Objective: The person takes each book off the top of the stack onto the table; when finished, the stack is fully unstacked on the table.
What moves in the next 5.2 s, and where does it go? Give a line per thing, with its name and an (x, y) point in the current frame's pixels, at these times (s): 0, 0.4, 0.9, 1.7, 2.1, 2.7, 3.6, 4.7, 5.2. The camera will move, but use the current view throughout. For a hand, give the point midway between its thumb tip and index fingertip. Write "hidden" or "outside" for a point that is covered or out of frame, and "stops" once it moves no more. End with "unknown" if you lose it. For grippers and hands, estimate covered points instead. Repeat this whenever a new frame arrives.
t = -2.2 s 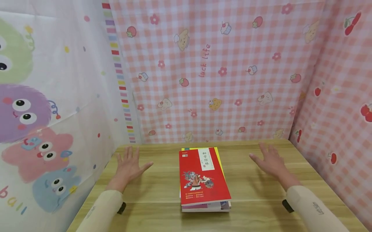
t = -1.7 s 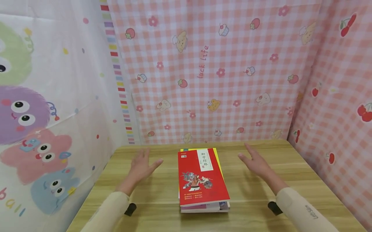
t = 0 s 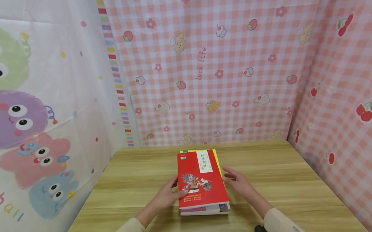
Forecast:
red book: (201, 177) (197, 175) (195, 177) (185, 177) (175, 171) (147, 159) (133, 166) (134, 167) (129, 168)
left hand: (184, 179) (180, 178) (177, 179) (165, 177) (155, 175) (131, 164) (119, 167) (135, 159) (152, 159)

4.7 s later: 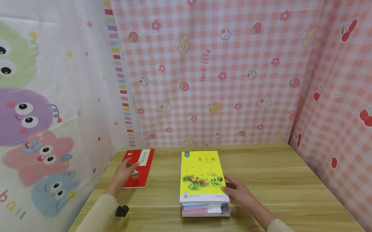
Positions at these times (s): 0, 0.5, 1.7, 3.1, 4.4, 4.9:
yellow book: (202, 175) (202, 175) (203, 175) (196, 177) (158, 158) (159, 161)
left hand: (137, 159) (154, 159) (183, 178) (177, 181) (142, 163) (144, 165)

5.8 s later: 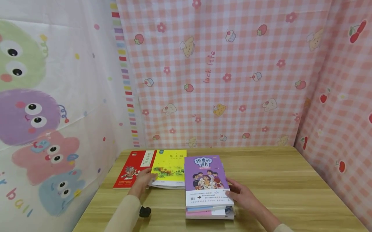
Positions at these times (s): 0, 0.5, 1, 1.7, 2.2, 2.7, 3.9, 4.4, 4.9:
purple book with children on the cover: (206, 180) (206, 180) (206, 180) (206, 180) (206, 180) (204, 180) (200, 181) (195, 183) (190, 181)
left hand: (155, 168) (154, 167) (155, 164) (161, 163) (170, 171) (182, 181) (181, 186) (176, 186) (170, 184)

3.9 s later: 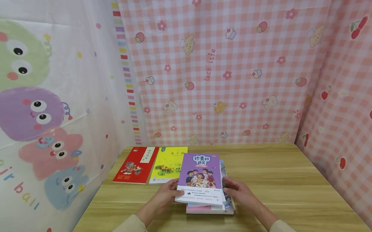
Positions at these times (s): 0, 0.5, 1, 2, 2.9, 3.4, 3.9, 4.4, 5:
purple book with children on the cover: (201, 177) (196, 179) (190, 177) (168, 174) hidden hidden (118, 210) stops
left hand: (182, 182) (177, 182) (171, 180) (150, 179) unknown

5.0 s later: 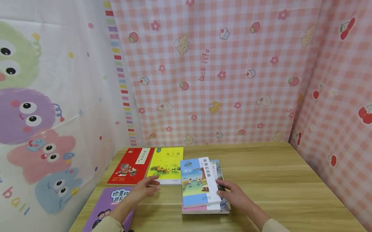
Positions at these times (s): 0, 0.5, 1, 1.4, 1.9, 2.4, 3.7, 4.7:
blue book with white title strip: (199, 180) (199, 180) (197, 181) (197, 181) (195, 181) (189, 183) (160, 207) (159, 207)
left hand: (160, 179) (180, 180) (183, 182) (183, 182) (181, 181) (175, 180) (146, 209) (163, 184)

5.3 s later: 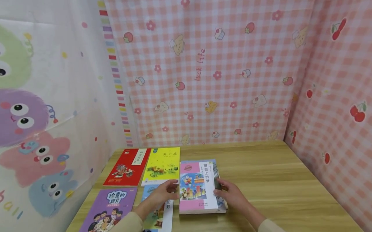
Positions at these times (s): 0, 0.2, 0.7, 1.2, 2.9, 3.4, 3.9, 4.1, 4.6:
pink book with white title strip: (198, 185) (201, 183) (202, 183) (207, 179) (233, 158) stops
right hand: (214, 182) (214, 181) (216, 183) (221, 177) (243, 160) (241, 156) (223, 164) (218, 170) (215, 177)

